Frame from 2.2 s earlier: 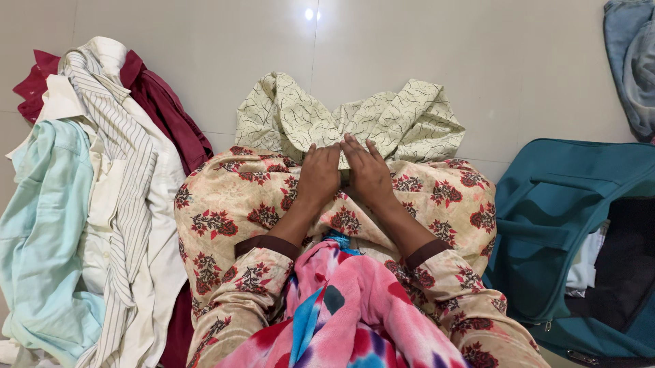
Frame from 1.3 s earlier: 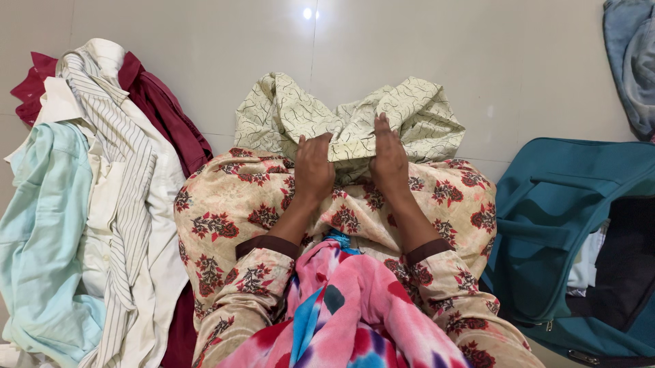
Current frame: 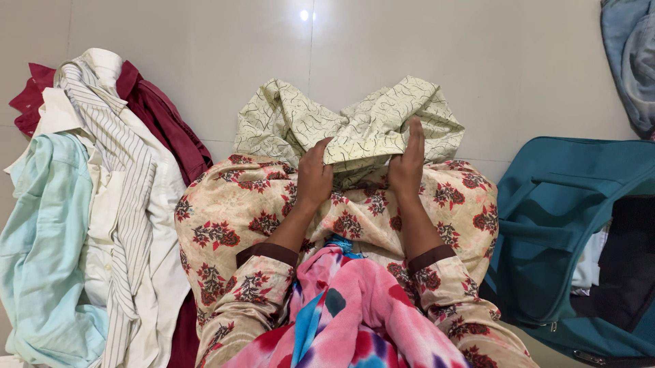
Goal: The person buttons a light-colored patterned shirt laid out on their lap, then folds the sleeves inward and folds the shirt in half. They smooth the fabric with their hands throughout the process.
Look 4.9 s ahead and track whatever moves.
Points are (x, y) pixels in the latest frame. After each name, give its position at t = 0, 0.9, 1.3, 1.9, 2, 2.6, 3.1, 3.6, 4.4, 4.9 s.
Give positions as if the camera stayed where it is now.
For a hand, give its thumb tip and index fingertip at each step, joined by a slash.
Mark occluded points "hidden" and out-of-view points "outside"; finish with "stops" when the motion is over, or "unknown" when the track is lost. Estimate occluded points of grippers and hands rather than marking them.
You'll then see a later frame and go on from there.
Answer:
left hand: (326, 164)/(329, 139) (331, 166)/(335, 141) (325, 164)/(330, 139) (321, 163)/(324, 140) (321, 163)/(324, 142) (339, 169)/(341, 141) (319, 158)/(324, 130) (307, 157)/(311, 126) (321, 156)/(321, 130) (317, 153)/(317, 128)
right hand: (402, 153)/(410, 118) (389, 159)/(376, 124) (394, 158)/(387, 122) (389, 158)/(374, 132) (385, 158)/(370, 133) (351, 168)/(346, 143) (377, 157)/(365, 133) (394, 148)/(392, 124) (374, 153)/(359, 131) (399, 152)/(397, 118)

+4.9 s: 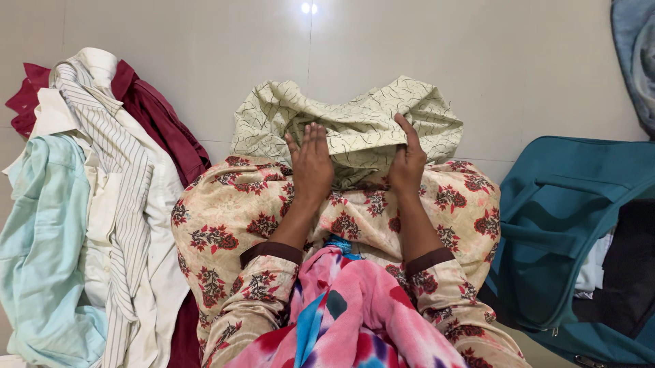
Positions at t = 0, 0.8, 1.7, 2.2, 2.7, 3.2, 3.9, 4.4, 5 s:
left hand: (318, 152)/(318, 127) (342, 163)/(338, 143) (328, 163)/(328, 138) (317, 157)/(315, 135) (327, 161)/(312, 131) (335, 166)/(339, 137) (318, 160)/(317, 120) (298, 147)/(288, 116) (323, 165)/(319, 128)
right hand: (401, 151)/(399, 117) (348, 167)/(346, 141) (384, 156)/(373, 124) (392, 153)/(388, 123) (405, 149)/(407, 115) (349, 172)/(348, 139) (376, 158)/(373, 121) (377, 156)/(374, 127) (376, 151)/(372, 129)

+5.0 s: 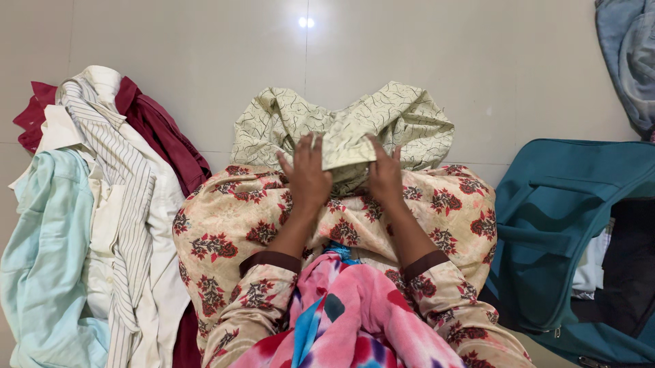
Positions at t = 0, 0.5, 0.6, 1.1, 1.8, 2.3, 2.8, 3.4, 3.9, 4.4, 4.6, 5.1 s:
left hand: (320, 171)/(315, 135) (332, 170)/(334, 146) (333, 171)/(335, 148) (330, 169)/(336, 151) (332, 174)/(335, 153) (317, 165)/(324, 139) (303, 160)/(303, 130) (333, 174)/(330, 148) (333, 171)/(332, 143) (327, 166)/(324, 143) (323, 165)/(320, 144) (332, 168)/(330, 151)
right hand: (372, 156)/(367, 134) (352, 171)/(343, 143) (351, 170)/(341, 144) (348, 166)/(335, 146) (343, 182)/(335, 148) (370, 156)/(354, 137) (399, 156)/(391, 121) (341, 178)/(334, 148) (354, 175)/(344, 146) (387, 160)/(381, 130) (376, 164)/(374, 132) (335, 178)/(335, 149)

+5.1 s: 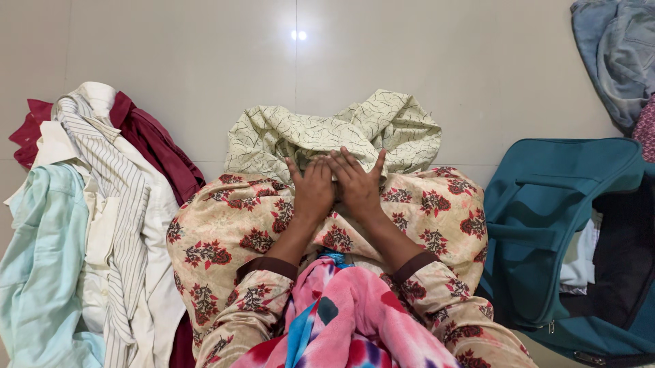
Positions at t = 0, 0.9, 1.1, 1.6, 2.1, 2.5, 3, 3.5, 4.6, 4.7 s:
left hand: (327, 177)/(325, 160) (299, 167)/(298, 146) (302, 166)/(298, 147) (330, 176)/(331, 148) (311, 177)/(314, 139) (305, 173)/(309, 139) (313, 177)/(322, 153) (335, 188)/(343, 171) (301, 163)/(293, 154) (301, 169)/(293, 160)
right hand: (330, 187)/(329, 158) (378, 161)/(373, 131) (381, 161)/(375, 133) (341, 175)/(333, 153) (365, 167)/(357, 136) (368, 167)/(361, 149) (362, 164)/(362, 146) (349, 165)/(342, 158) (394, 146)/(392, 140) (397, 146)/(395, 139)

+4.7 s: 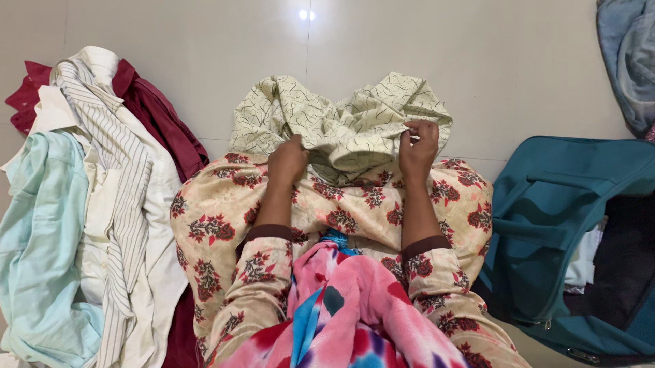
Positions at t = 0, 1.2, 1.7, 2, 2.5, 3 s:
pale yellow patterned shirt: (342, 127) (342, 144) (344, 167) (346, 187) (344, 146) (364, 69)
left hand: (306, 151)/(298, 142) (249, 132)/(251, 119) (254, 183)/(256, 173) (223, 164)/(220, 156) (170, 135)/(173, 124) (201, 3)/outside
right hand: (408, 132)/(406, 125) (416, 172)/(417, 165) (426, 192)/(436, 192) (469, 207)/(492, 215) (492, 144)/(497, 138) (609, 4)/outside

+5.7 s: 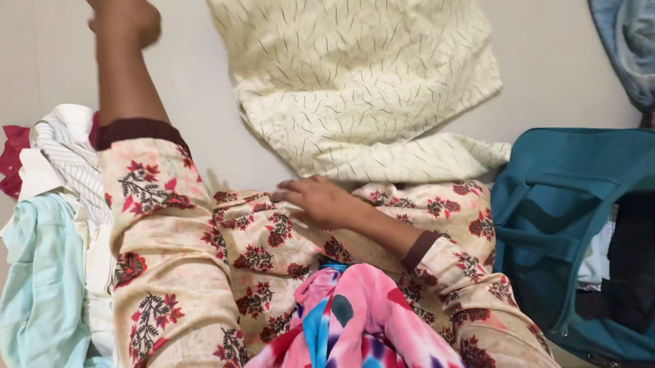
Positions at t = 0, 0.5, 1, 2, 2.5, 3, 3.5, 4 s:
pale yellow patterned shirt: (358, 80) (366, 82) (367, 82) (325, 83) stops
left hand: (151, 28)/outside (253, 117)/(229, 90) (254, 120)/(232, 115) (189, 123)/(169, 115) (285, 141)/(285, 140) (312, 169)/(316, 160) (315, 165)/(318, 159) (333, 158)/(332, 137)
right hand: (290, 219)/(273, 195) (361, 167)/(357, 150) (373, 161)/(369, 146) (388, 147)/(389, 136) (396, 157)/(401, 146) (389, 164)/(393, 165) (392, 156)/(394, 153) (380, 162)/(383, 155)

